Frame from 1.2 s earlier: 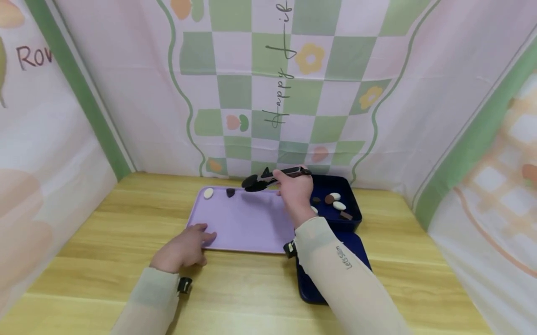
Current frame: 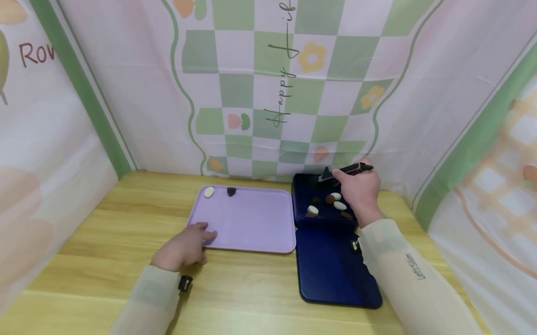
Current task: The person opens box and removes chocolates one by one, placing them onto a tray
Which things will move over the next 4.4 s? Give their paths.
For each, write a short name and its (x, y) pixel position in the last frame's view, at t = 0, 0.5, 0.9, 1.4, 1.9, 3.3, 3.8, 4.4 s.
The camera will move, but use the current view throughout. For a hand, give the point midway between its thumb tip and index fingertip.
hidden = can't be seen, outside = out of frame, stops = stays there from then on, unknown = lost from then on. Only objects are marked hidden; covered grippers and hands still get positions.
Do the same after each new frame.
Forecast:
black kitchen tongs: (342, 174) (340, 183) (337, 185) (348, 184) (361, 180) (282, 181) (277, 180) (294, 179)
small dark round chocolate: (316, 199) (316, 199) (315, 199) (315, 199) (313, 183) (253, 191) stops
right hand: (353, 170) (352, 177) (350, 179) (365, 172) (384, 171) (298, 175) (292, 177) (313, 173)

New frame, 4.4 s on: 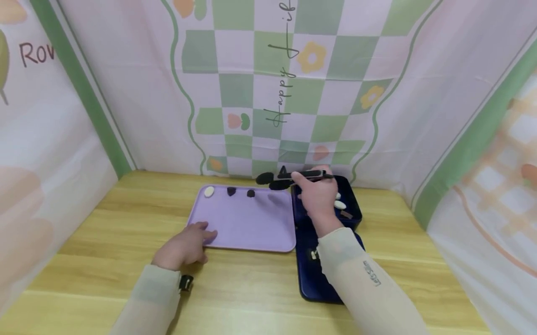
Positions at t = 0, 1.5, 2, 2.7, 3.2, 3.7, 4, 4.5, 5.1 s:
black kitchen tongs: (294, 179) (340, 196) (343, 197) (350, 195) (345, 188) (309, 176) (294, 179) (291, 182) (293, 184)
white chocolate piece: hidden (313, 209) (319, 209) (324, 203) (311, 189) (283, 183) (277, 191) stops
right hand: (313, 173) (353, 192) (355, 192) (362, 191) (358, 183) (320, 173) (305, 176) (302, 179) (302, 182)

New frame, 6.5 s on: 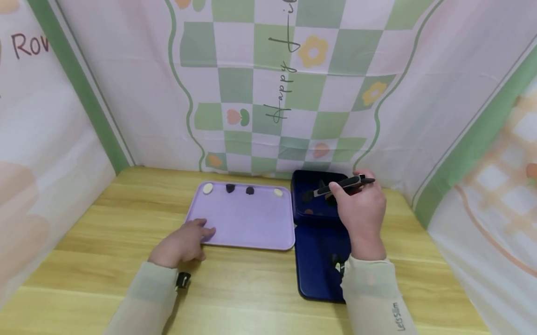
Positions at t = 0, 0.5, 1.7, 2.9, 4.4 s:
black kitchen tongs: (338, 187) (328, 194) (339, 192) (344, 191) (311, 184)
right hand: (355, 177) (340, 187) (348, 185) (356, 184) (335, 178)

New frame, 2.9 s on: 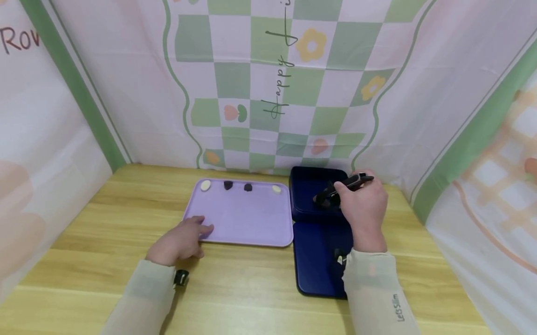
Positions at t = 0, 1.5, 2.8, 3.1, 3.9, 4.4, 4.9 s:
black kitchen tongs: (342, 188) (310, 181) (235, 183) (234, 183) (242, 183) (308, 183) (362, 183)
dark oval chocolate: (317, 201) hidden (205, 195) (200, 197) stops
right hand: (355, 181) (333, 174) (254, 175) (254, 176) (260, 178) (329, 178) (375, 178)

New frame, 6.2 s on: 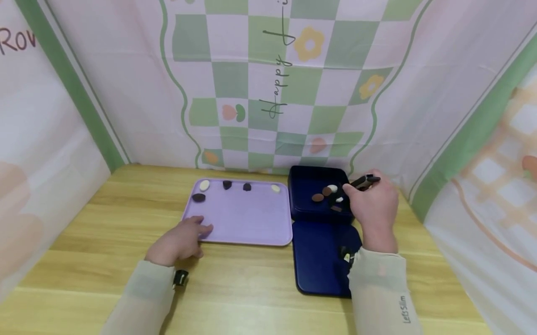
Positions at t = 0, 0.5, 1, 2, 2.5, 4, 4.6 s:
black kitchen tongs: (356, 187) (349, 187) (355, 187) (338, 175) (276, 172) (240, 178) (277, 179)
rectangular brown chocolate: (336, 208) (330, 204) (332, 199) hidden hidden (224, 196) (224, 196)
right hand: (363, 183) (360, 182) (366, 181) (359, 173) (295, 165) (251, 173) (293, 173)

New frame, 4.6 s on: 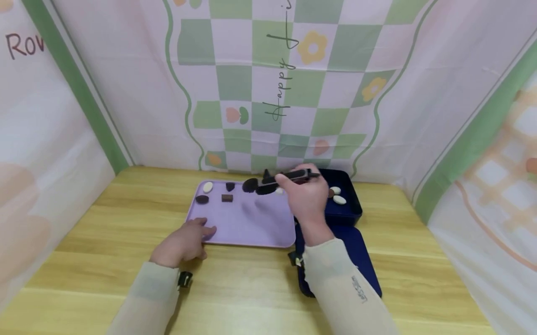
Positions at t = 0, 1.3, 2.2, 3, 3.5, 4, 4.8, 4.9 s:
black kitchen tongs: (280, 181) (344, 190) (340, 190) (347, 188) (360, 182) (321, 184) (285, 197) (286, 197)
brown oval chocolate: (321, 199) (321, 199) (317, 201) (318, 199) (310, 181) (270, 182) (250, 198) (250, 198)
right hand: (296, 175) (356, 186) (352, 187) (359, 184) (379, 180) (341, 181) (300, 195) (301, 194)

